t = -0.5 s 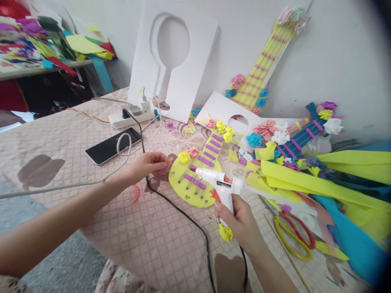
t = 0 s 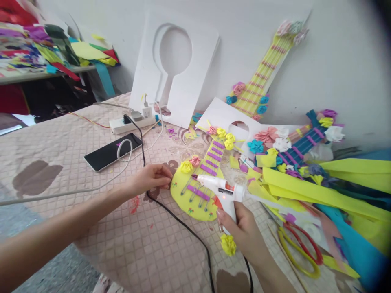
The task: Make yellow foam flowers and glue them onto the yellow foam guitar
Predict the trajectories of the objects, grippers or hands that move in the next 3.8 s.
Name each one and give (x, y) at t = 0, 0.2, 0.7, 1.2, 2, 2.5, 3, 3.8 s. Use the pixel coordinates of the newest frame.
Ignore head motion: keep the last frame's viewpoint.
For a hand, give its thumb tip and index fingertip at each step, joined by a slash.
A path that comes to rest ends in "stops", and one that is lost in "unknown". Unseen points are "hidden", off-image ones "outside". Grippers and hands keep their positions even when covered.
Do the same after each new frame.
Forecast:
white hot glue gun: (225, 191) (224, 190) (217, 194) (212, 195) (206, 197) (209, 195) (201, 193) (199, 190)
small purple foam piece: (166, 178) (166, 178) (166, 178) (172, 180) (172, 183) (173, 180) stops
right hand: (219, 209)/(216, 205) (219, 207)/(216, 203) (212, 211)/(210, 207) (207, 210)/(205, 202) (201, 213)/(198, 202) (204, 210)/(203, 200) (199, 206)/(197, 200) (197, 201)/(198, 197)

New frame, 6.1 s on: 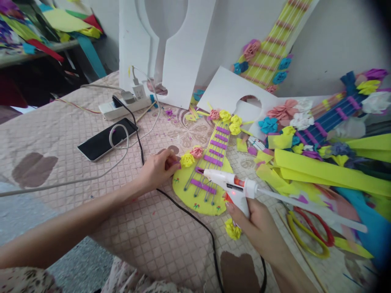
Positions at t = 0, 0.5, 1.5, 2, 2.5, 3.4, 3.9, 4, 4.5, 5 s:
white hot glue gun: (234, 186) (238, 187) (248, 193) (276, 200) (284, 207) (288, 210) (288, 210) (289, 210) (311, 219) (319, 224)
left hand: (180, 166)/(176, 163) (179, 168)/(175, 165) (169, 170)/(175, 167) (171, 165)/(170, 162) (174, 164)/(173, 158) (175, 165)/(172, 159) (181, 169)/(173, 180) (187, 172)/(179, 183) (239, 198)/(225, 210) (241, 198)/(239, 202)
right hand: (229, 204)/(224, 194) (231, 204)/(226, 194) (240, 212)/(239, 212) (265, 216)/(266, 229) (271, 221)/(272, 237) (277, 226)/(275, 242) (277, 226)/(276, 242) (278, 227)/(278, 242) (298, 233)/(296, 240) (305, 233)/(302, 241)

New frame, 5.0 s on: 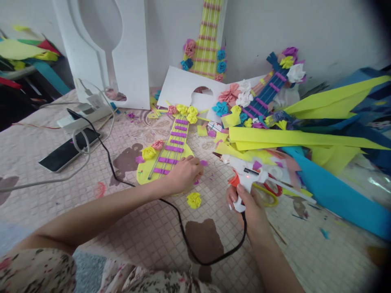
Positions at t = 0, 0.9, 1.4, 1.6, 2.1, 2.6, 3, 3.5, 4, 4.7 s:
white hot glue gun: (247, 175) (248, 175) (249, 175) (250, 175) (249, 175) (242, 177) (209, 179) (162, 169) (157, 165) (158, 166)
small purple foam piece: (197, 181) (197, 181) (197, 181) (198, 180) (198, 173) (181, 175) (132, 174) (131, 168) stops
left hand: (199, 174)/(198, 179) (197, 176)/(199, 179) (197, 176)/(200, 177) (198, 177)/(200, 180) (202, 166)/(199, 167) (184, 183)/(183, 175) (135, 177)/(134, 173) (126, 169)/(128, 170) (125, 166)/(127, 169) (124, 165)/(124, 169)
right hand: (238, 185)/(238, 192) (239, 186)/(239, 194) (239, 186)/(240, 194) (240, 186)/(240, 195) (240, 186)/(241, 197) (232, 189)/(234, 199) (201, 197)/(204, 210) (159, 185)/(158, 178) (153, 178)/(156, 170) (154, 178)/(158, 173)

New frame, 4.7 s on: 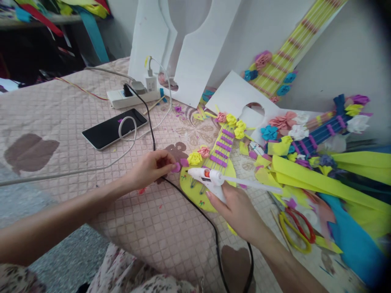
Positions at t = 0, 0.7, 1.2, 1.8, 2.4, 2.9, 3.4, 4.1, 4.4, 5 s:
white hot glue gun: (211, 178) (219, 182) (210, 177) (221, 181) (237, 185) (211, 176) (212, 177) (223, 181) stops
small purple foam piece: (177, 167) (179, 167) (179, 166) (181, 166) (178, 171) (178, 172) (179, 170) (185, 173) stops
left hand: (179, 168)/(174, 169) (179, 167)/(177, 167) (178, 166)/(177, 166) (180, 167)/(177, 166) (180, 171)/(179, 170) (179, 172)/(173, 170) (180, 170)/(175, 165) (187, 173)/(183, 162) stops
right hand: (210, 192)/(207, 184) (217, 197)/(212, 191) (210, 192)/(206, 180) (218, 195)/(214, 194) (233, 200)/(235, 214) (211, 191)/(207, 180) (213, 191)/(208, 181) (220, 196)/(218, 196) (222, 196)/(220, 196) (223, 197)/(221, 197)

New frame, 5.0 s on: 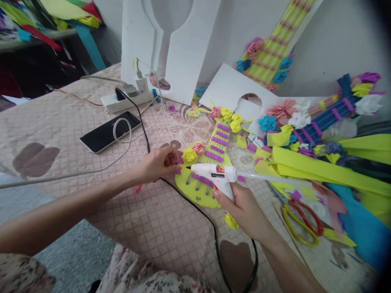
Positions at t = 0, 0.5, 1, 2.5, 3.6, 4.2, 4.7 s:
white hot glue gun: (219, 176) (221, 177) (225, 178) (292, 209) (284, 217) (273, 226) (266, 225)
small purple foam piece: (178, 170) (178, 170) (177, 170) hidden (181, 181) stops
yellow foam flower: (231, 221) (231, 221) (231, 221) (231, 221) (224, 208) (216, 195) (217, 199)
left hand: (181, 169)/(177, 163) (180, 168)/(179, 162) (175, 163)/(176, 162) (203, 201)/(205, 200) (235, 211)/(231, 199) (216, 197)/(219, 188) (217, 199)/(220, 191)
right hand: (216, 191)/(214, 192) (218, 192)/(214, 190) (221, 194)/(218, 192) (296, 216)/(280, 215) (285, 231)/(267, 223) (263, 243)/(251, 241) (257, 243)/(254, 251)

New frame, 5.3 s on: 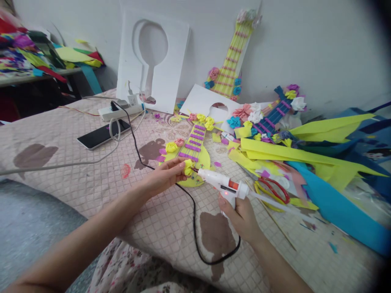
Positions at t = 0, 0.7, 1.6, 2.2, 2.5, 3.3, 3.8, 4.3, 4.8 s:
white hot glue gun: (227, 186) (224, 186) (232, 182) (232, 181) (233, 181) (233, 181) (233, 181) (233, 179) (231, 178)
yellow foam flower: (189, 168) (173, 156) (164, 151) (164, 152) stops
left hand: (186, 164)/(191, 162) (169, 154)/(174, 151) (163, 157)/(167, 144) (165, 157)/(166, 146) (166, 157)/(167, 148) (163, 153)/(162, 147) (165, 156)/(166, 151) (163, 155)/(161, 141) (156, 162)/(153, 165)
right hand: (220, 200)/(224, 209) (220, 199)/(213, 205) (228, 193)/(221, 197) (228, 191)/(220, 196) (229, 191)/(222, 196) (229, 192)/(223, 198) (229, 191)/(221, 195) (230, 190)/(221, 195) (230, 187)/(220, 191)

